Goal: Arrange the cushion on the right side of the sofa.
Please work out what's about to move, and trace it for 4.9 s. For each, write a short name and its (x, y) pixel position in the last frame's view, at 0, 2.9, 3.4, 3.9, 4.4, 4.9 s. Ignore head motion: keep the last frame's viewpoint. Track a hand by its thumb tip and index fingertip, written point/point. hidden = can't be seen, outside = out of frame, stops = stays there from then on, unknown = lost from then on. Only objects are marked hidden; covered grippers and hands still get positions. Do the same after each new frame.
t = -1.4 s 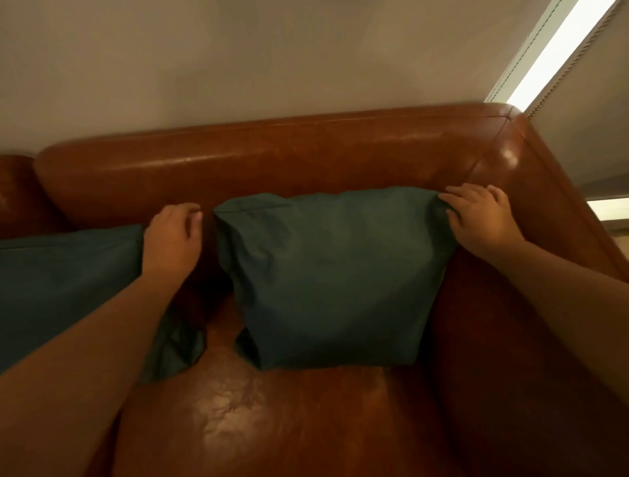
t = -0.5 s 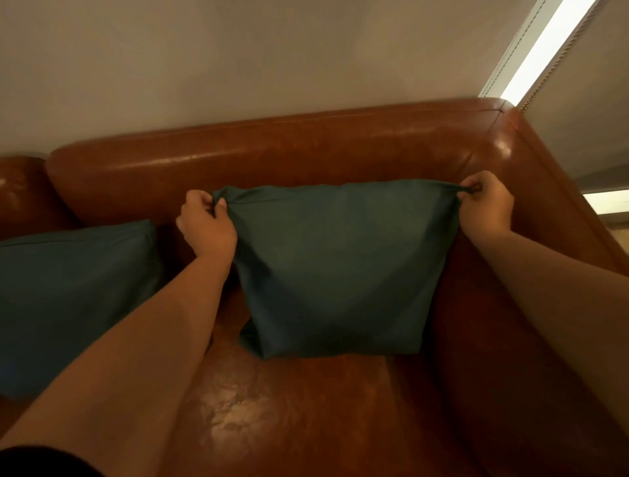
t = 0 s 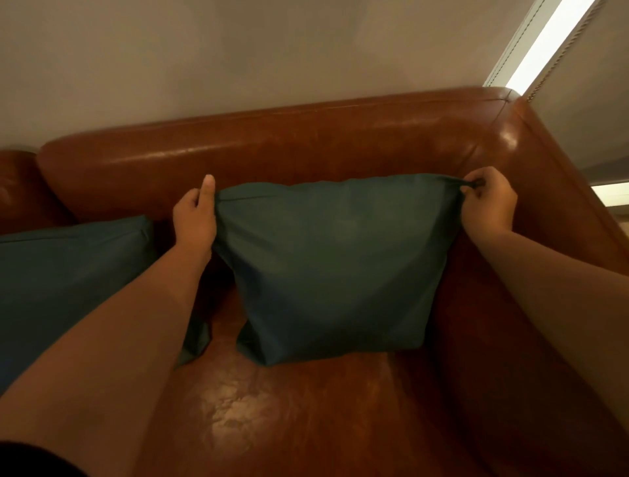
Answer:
left hand: (209, 179)/(205, 207) (251, 339)/(247, 334) unknown
right hand: (474, 188)/(466, 181) (423, 329)/(417, 317) (431, 335)/(425, 330) (443, 336)/(442, 330) (392, 257)/(411, 230) (377, 249)/(375, 217)

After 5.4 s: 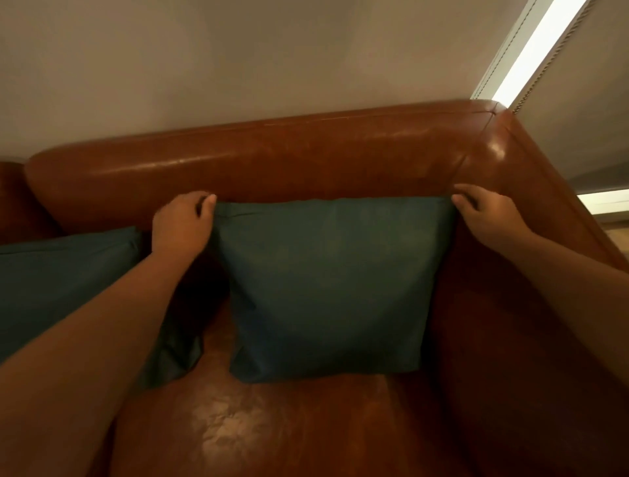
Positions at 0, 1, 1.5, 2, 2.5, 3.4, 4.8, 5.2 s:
dark teal zippered cushion: (49, 295) (49, 295) (49, 295) (49, 295) (49, 295) (35, 323) (25, 324) (13, 329)
left hand: (212, 198)/(207, 196) (310, 254)/(301, 220) (268, 243)/(255, 216) (60, 247)/(43, 215) outside outside outside outside
right hand: (454, 193)/(456, 185) (378, 230)/(380, 200) (415, 214)/(422, 194) (295, 191)/(298, 156) (48, 309)/(36, 269) (128, 239)/(136, 244) (18, 288)/(36, 257) (104, 237)/(129, 218)

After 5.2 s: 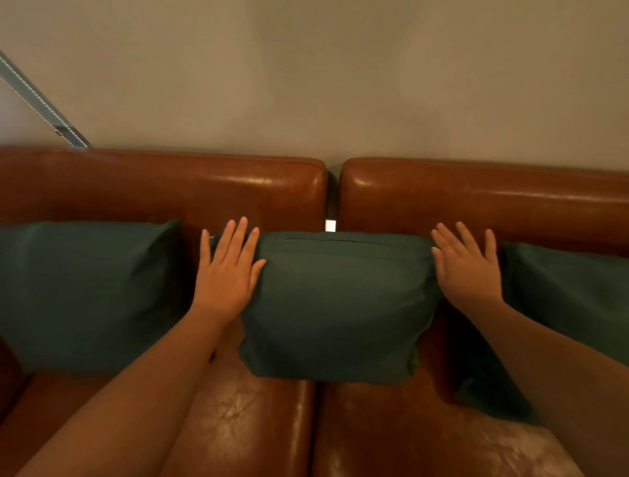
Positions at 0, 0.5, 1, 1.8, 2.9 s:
left hand: (260, 261)/(250, 233) (116, 244)/(106, 217) outside/(4, 236) outside (222, 222)/(224, 196)
right hand: (436, 248)/(436, 233) (319, 224)/(313, 200) (94, 270)/(101, 235) (142, 226)/(174, 201) (385, 250)/(408, 223)

